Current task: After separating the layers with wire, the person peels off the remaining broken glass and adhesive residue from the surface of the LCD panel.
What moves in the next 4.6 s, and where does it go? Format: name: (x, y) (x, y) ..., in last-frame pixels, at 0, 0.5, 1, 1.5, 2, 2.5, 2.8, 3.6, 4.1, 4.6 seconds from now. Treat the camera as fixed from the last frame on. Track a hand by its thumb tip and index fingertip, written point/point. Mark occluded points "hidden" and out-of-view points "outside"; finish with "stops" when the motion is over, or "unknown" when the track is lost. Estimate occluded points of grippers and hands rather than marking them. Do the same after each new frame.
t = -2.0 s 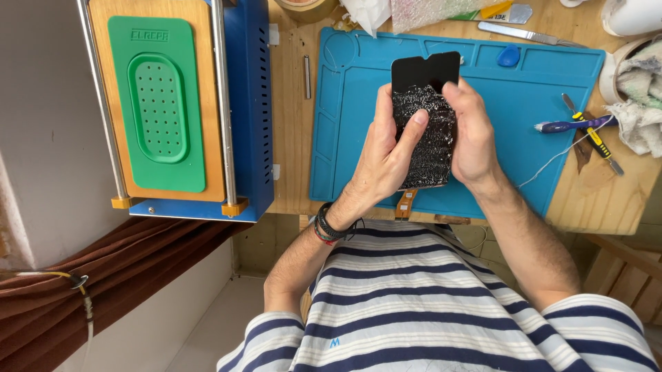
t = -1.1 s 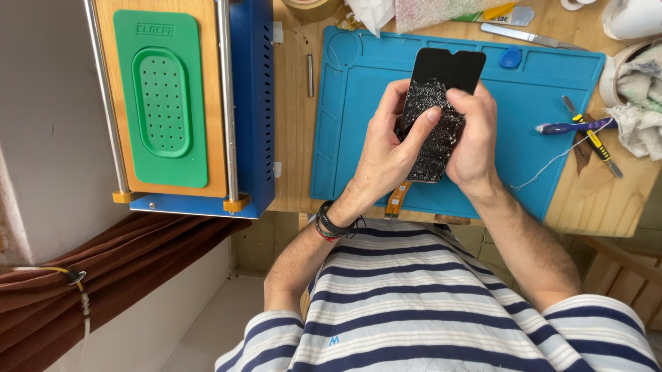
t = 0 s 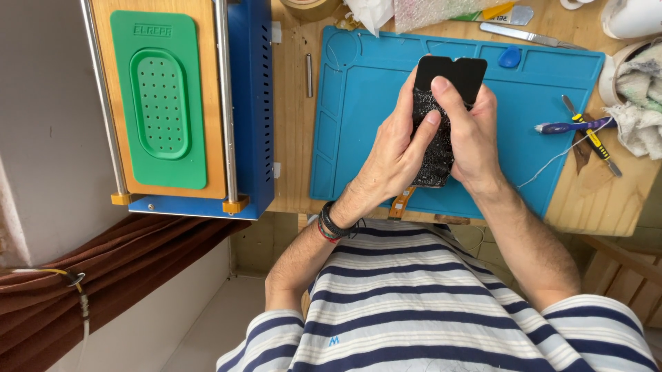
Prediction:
left hand: (435, 113)/(425, 62) (434, 113)/(419, 61) (435, 112)/(419, 58) (435, 112)/(419, 55) (438, 111)/(423, 56) (406, 87)/(424, 84) (426, 82)/(425, 102) (408, 94)/(434, 89) (425, 95)/(436, 96) (424, 97)/(439, 92)
right hand: (438, 80)/(431, 85) (428, 91)/(431, 90) (426, 99)/(428, 93) (429, 104)/(434, 93) (421, 98)/(432, 88) (451, 84)/(443, 85) (450, 81)/(443, 90) (467, 75)/(468, 87) (466, 75)/(464, 83) (461, 77)/(466, 91)

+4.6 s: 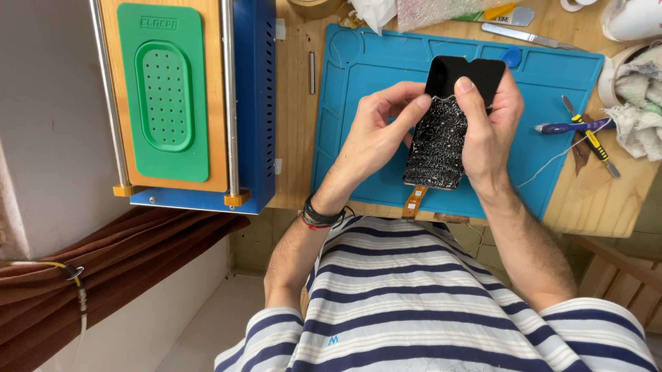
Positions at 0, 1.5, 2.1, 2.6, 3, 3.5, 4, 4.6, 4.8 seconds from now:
left hand: (427, 100)/(441, 95) (441, 108)/(439, 106) (426, 105)/(437, 87) (445, 114)/(427, 130) (446, 120)/(418, 134) (437, 112)/(415, 131) (435, 112)/(412, 132) (433, 110)/(427, 124) (433, 111)/(436, 119)
right hand: (464, 80)/(468, 94) (465, 81)/(481, 100) (476, 70)/(487, 87) (446, 78)/(454, 72) (447, 76)/(456, 84) (449, 75)/(455, 89) (456, 72)/(464, 100) (463, 78)/(461, 99) (466, 95)/(451, 65)

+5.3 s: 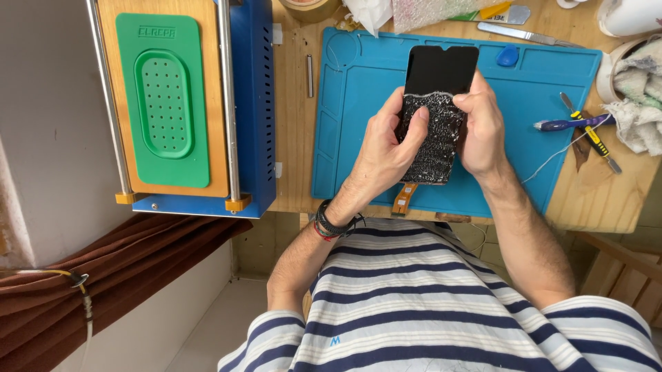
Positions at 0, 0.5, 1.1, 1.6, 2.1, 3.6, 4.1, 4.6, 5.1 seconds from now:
black phone LCD panel with orange flex cable: (433, 116) (433, 122) (418, 107) (419, 104) (416, 103) (418, 102) (421, 104) (424, 110) (423, 111)
left hand: (427, 110)/(425, 119) (425, 112)/(435, 97) (406, 105)/(414, 87) (408, 104)/(405, 72) (404, 101)/(399, 68) (429, 108)/(428, 85) (431, 111)/(429, 93) (432, 110)/(430, 78) (429, 110)/(429, 87)
right hand: (460, 94)/(438, 74) (458, 98)/(440, 55) (456, 74)/(445, 120) (456, 77)/(426, 102) (471, 64)/(435, 87) (454, 71)/(450, 92) (493, 92)/(466, 114) (458, 90)/(465, 93) (464, 92)/(465, 96)

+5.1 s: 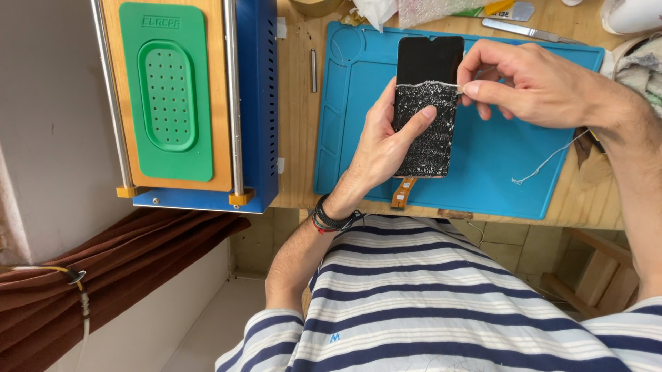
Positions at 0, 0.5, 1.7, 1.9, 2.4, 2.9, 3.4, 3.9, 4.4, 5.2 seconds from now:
left hand: (432, 107)/(432, 84) (429, 101)/(424, 70) (430, 106)/(425, 80) (431, 107)/(426, 78) (432, 108)/(429, 80) (431, 108)/(424, 72) (433, 108)/(426, 74) (435, 113)/(427, 80) (438, 114)/(431, 83) (437, 112)/(428, 77)
right hand: (467, 89)/(468, 94) (449, 81)/(461, 78) (437, 77)/(444, 81) (445, 77)/(455, 80) (456, 87)/(456, 91) (449, 68)/(434, 62) (436, 72)/(428, 76) (449, 65)/(457, 91) (451, 88)/(454, 87) (435, 91)/(443, 95)

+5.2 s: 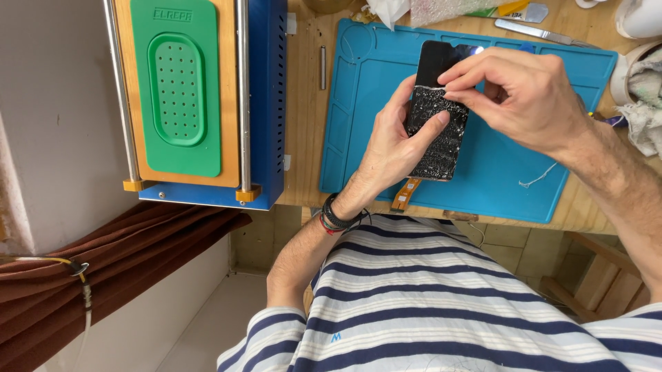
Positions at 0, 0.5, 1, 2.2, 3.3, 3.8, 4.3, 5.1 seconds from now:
small white clump of adhesive residue: hidden hidden hidden (434, 88) (442, 86) (447, 87) (454, 86) (445, 89)
right hand: (445, 91)/(453, 94) (463, 65)/(441, 82) (458, 67)/(468, 94) (433, 88)/(448, 95) (436, 97)/(430, 79) (434, 90)/(439, 86) (438, 87)/(442, 88) (440, 87)/(448, 94)

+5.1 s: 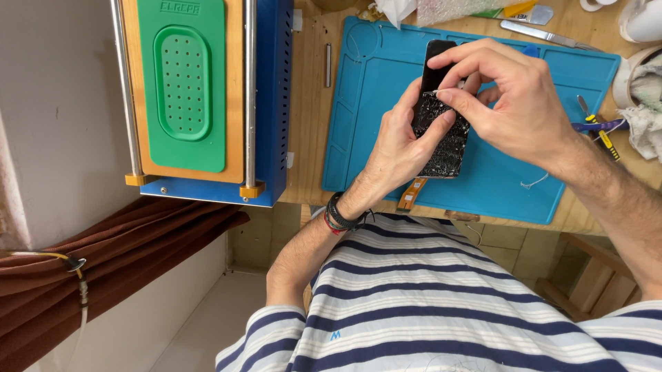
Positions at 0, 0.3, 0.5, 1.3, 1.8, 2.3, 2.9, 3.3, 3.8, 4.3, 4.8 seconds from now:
black phone LCD panel with orange flex cable: (446, 110) (446, 109) (446, 109) (442, 108) (441, 107) (444, 114) (457, 120) (461, 125) (443, 132) (422, 127) (422, 127)
small white clump of adhesive residue: (447, 91) (447, 87) (466, 76) (451, 89) (442, 96) (458, 78) (479, 55) (489, 49) (501, 42) (475, 54) hidden
left hand: (451, 110)/(446, 89) (452, 111)/(450, 87) (452, 111)/(449, 97) (448, 112)/(446, 88) (436, 114)/(439, 78) (452, 116)/(454, 87) (458, 123)/(415, 50) (465, 128)/(421, 51) (437, 142)/(456, 87) (447, 110)/(447, 63) (457, 97)/(469, 76)
right hand: (442, 89)/(449, 96) (445, 87)/(448, 86) (448, 84)/(455, 83) (426, 95)/(426, 83) (438, 92)/(438, 95) (446, 88)/(451, 86) (472, 52)/(470, 62) (463, 43)/(476, 61) (501, 42)/(504, 35) (504, 67)/(475, 74) (546, 104)/(466, 95)

